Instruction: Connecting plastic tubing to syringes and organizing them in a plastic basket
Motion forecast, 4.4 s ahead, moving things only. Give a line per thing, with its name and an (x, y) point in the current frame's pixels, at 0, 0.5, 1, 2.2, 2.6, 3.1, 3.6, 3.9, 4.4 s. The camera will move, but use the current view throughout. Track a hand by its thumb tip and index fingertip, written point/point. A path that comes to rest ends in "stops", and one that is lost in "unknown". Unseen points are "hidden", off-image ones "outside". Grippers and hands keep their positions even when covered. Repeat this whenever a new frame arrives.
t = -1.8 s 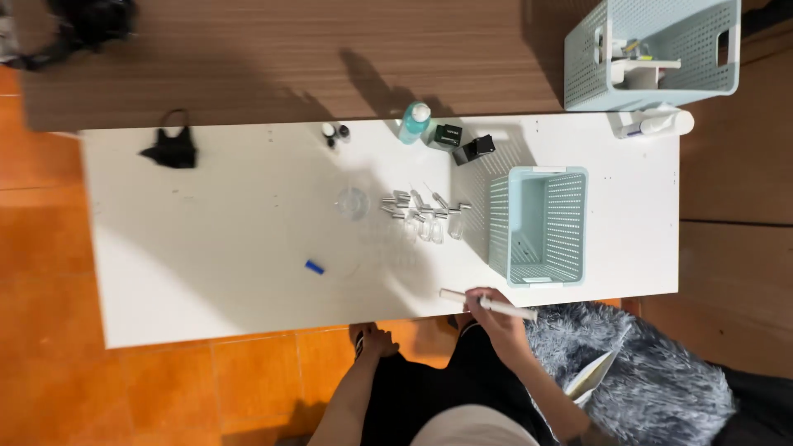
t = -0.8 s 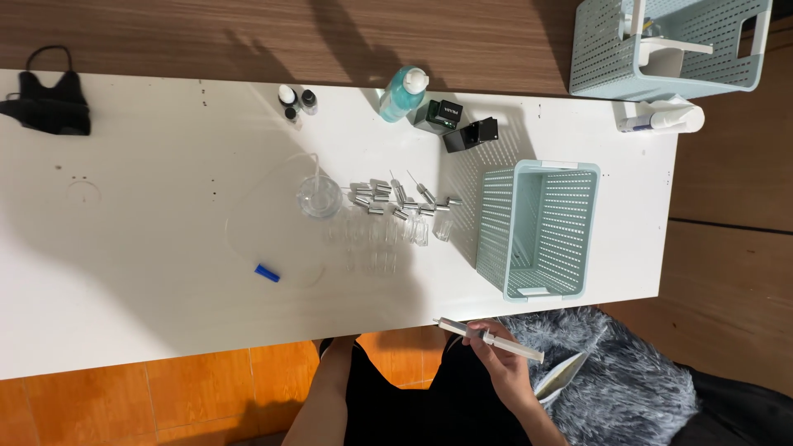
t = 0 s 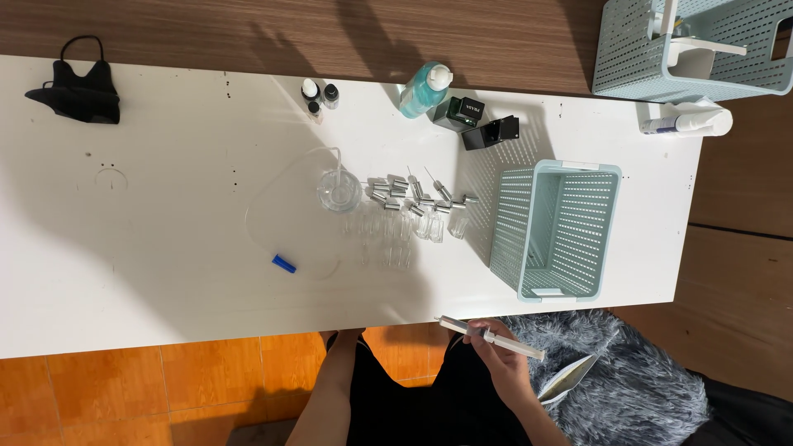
clear plastic syringe: (492, 337) (491, 335) (489, 326) (545, 341) (566, 333) (585, 317) (596, 336) (569, 323) (590, 334)
small clear glass vial: (368, 251) (368, 251) (368, 251) (368, 251) (368, 251) (368, 251) (368, 251) (368, 251) (358, 269)
left hand: (377, 353)/(368, 353) (380, 350)/(373, 349) (397, 341)/(390, 340) (449, 355)/(419, 341) (426, 313)/(407, 312) (422, 303)/(405, 302) (398, 279)/(383, 290) (366, 256)/(345, 244) (368, 274)/(357, 258)
right hand: (477, 335)/(470, 328) (477, 333)/(470, 326) (474, 327)/(468, 320) (520, 349)/(527, 311) (541, 346)/(552, 302) (570, 326)/(574, 286) (589, 368)/(575, 297) (581, 367)/(554, 287) (621, 388)/(564, 286)

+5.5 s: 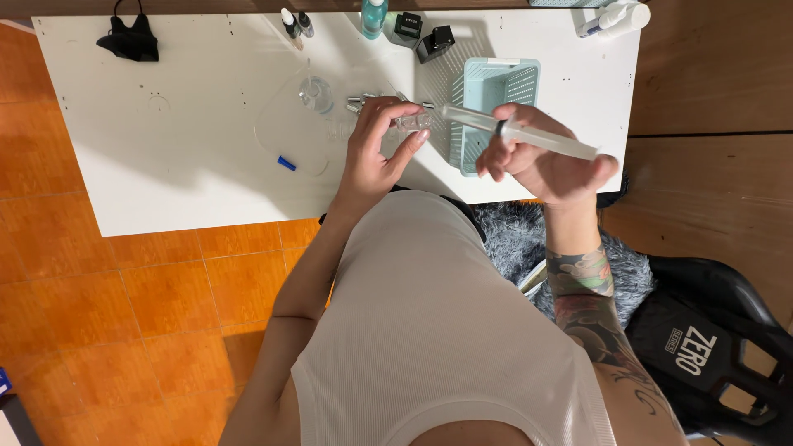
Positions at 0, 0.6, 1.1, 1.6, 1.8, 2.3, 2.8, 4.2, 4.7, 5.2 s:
clear plastic syringe: (511, 130) (510, 132) (515, 126) (514, 129) (515, 130) (516, 134) (513, 133) (483, 137) (328, 91) (314, 86)
small clear glass vial: (413, 121) (419, 123) (419, 120) (419, 124) (421, 125) (422, 128) (421, 130) (396, 141) (322, 172) (307, 170)
left hand: (425, 132)/(418, 107) (430, 130)/(425, 106) (430, 129)/(423, 103) (429, 131)/(423, 107) (430, 133)/(425, 109) (432, 136)/(428, 112) (431, 138)/(426, 113) (402, 151)/(396, 131) (335, 177)/(325, 165) (319, 173)/(310, 160)
right hand: (611, 168)/(493, 114) (611, 160)/(492, 115) (619, 143)/(497, 110) (618, 145)/(502, 116) (613, 148)/(504, 119) (610, 152)/(508, 124) (602, 152)/(507, 124) (565, 148)/(490, 125) (361, 82)/(333, 78) (334, 73)/(313, 77)

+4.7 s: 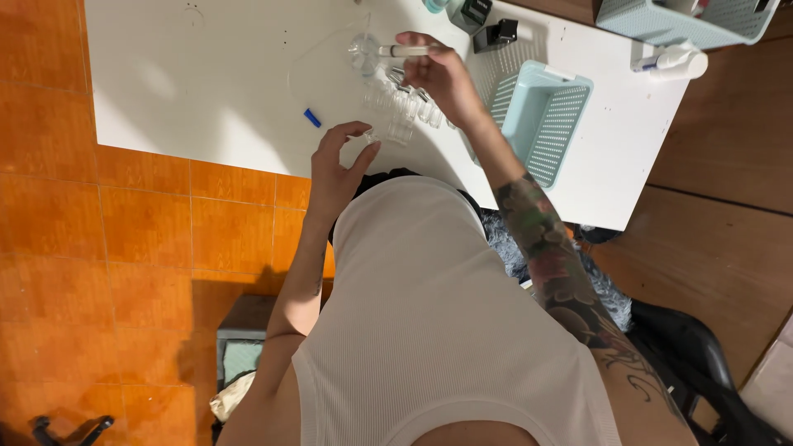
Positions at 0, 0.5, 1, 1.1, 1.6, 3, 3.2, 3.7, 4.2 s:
clear plastic syringe: (406, 51) (386, 42) (378, 44) (377, 44) (381, 51) (452, 142) stops
small clear glass vial: (364, 136) (351, 130) (353, 122) (352, 122) (356, 119) (397, 101) (410, 97) (458, 103) (457, 114)
silver spray cap with dip tube: hidden hidden hidden hidden hidden hidden (469, 93) (531, 102) (500, 114)
left hand: (376, 145)/(370, 130) (363, 137)/(356, 120) (367, 130)/(359, 114) (367, 129)/(359, 113) (369, 127)/(362, 112) (410, 112)/(402, 92) (421, 104)/(416, 85) (466, 112)/(465, 92) (478, 121)/(475, 98)
right hand: (432, 52)/(400, 41) (400, 37)/(375, 34) (390, 39)/(371, 37) (389, 39)/(370, 36) (393, 61)/(381, 53) (480, 106)/(487, 90) (468, 98)/(473, 89) (521, 113)/(523, 97) (495, 116)/(494, 111)

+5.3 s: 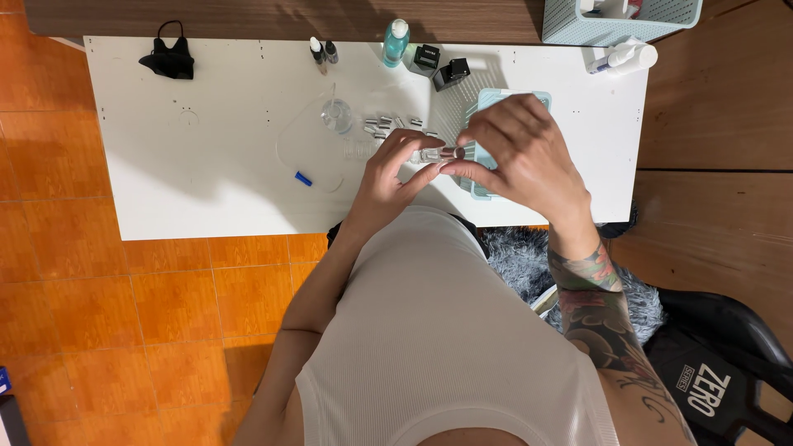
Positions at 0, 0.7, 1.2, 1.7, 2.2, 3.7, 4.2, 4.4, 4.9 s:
clear plastic syringe: (434, 169) (434, 169) (434, 169) (434, 169) (434, 169) (434, 169) (436, 170) (427, 176) (432, 146)
small clear glass vial: (424, 155) (433, 154) (459, 141) (524, 110) (495, 116) (484, 114) stops
silver spray cap with dip tube: (450, 154) (461, 150) (487, 136) (547, 113) (502, 115) (488, 112) stops
left hand: (439, 165)/(440, 144) (447, 163)/(449, 141) (470, 149)/(469, 126) (504, 140)/(498, 93) (393, 151)/(386, 125) (364, 183)/(359, 174) (341, 186)/(334, 184) (339, 181)/(334, 182) (334, 169)/(338, 169)
right hand: (443, 171)/(455, 143) (453, 166)/(450, 138) (471, 150)/(478, 127) (521, 122)/(525, 108) (489, 117)/(492, 109) (472, 174)/(476, 179) (429, 168)/(442, 175) (430, 174)/(436, 186) (433, 156)/(431, 148)

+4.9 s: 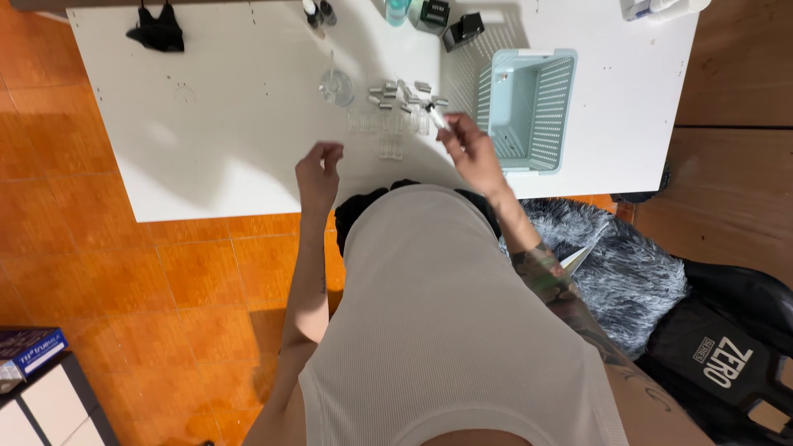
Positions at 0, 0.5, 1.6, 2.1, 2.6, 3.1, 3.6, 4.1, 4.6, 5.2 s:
clear plastic syringe: (441, 121) (445, 164) (456, 170) (452, 171) (454, 167) (507, 139) (518, 154) (509, 184) (424, 208) (434, 163)
clear tube with blue connector: hidden hidden hidden hidden hidden (374, 173) (394, 199) (405, 252) (326, 286) (338, 213)
left hand: (337, 148)/(342, 148) (391, 150)/(394, 146) (396, 155)/(406, 153) (382, 144)/(405, 156) (380, 143)/(408, 153) (366, 153)/(396, 120) (397, 152)/(409, 138) (392, 183)/(398, 150) (424, 190)/(432, 163) (423, 153)/(433, 116)
right hand: (443, 132)/(441, 123) (433, 164)/(432, 143) (447, 165)/(445, 148) (443, 168)/(441, 152) (445, 167)/(440, 148) (491, 140)/(492, 123) (501, 149)/(506, 134) (496, 175)/(494, 159) (438, 211)/(446, 164) (465, 176)/(473, 165)

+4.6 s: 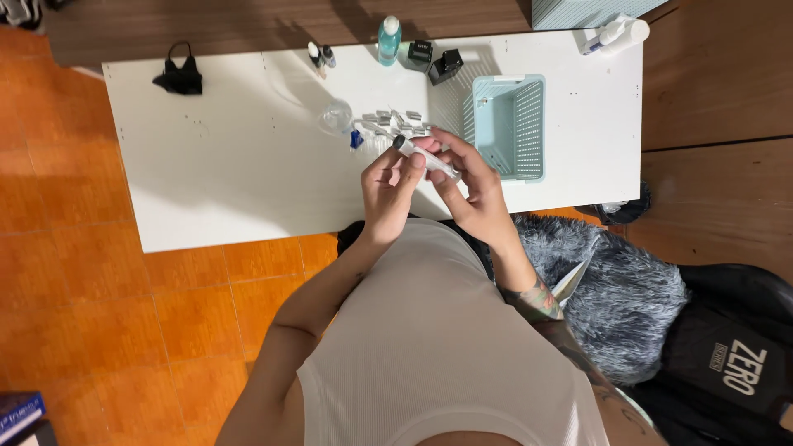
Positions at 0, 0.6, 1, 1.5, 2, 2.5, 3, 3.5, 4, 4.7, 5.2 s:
clear plastic syringe: (425, 159) (430, 124) (421, 132) (417, 124) (412, 119) (413, 122) (417, 117) (425, 120) (429, 122) stops
clear tube with blue connector: (356, 139) (354, 100) (341, 96) (347, 84) (342, 75) (338, 69) (353, 50) (362, 63) (361, 62) (366, 64) (371, 68)
left hand: (423, 156)/(428, 136) (420, 122)/(427, 95) (403, 127)/(408, 103) (399, 118)/(404, 93) (391, 106)/(399, 80) (381, 103)/(392, 77) (393, 97)/(407, 67) (411, 112)/(422, 83) (418, 115)/(429, 87) (424, 120)/(437, 92) (427, 122)/(440, 96)
right hand: (437, 169)/(441, 125) (458, 146)/(464, 137) (444, 152)/(455, 152) (451, 160)/(462, 163) (452, 165)/(464, 166) (454, 167)/(465, 170) (455, 171)/(461, 177) (453, 171)/(458, 178) (451, 169)/(459, 174) stops

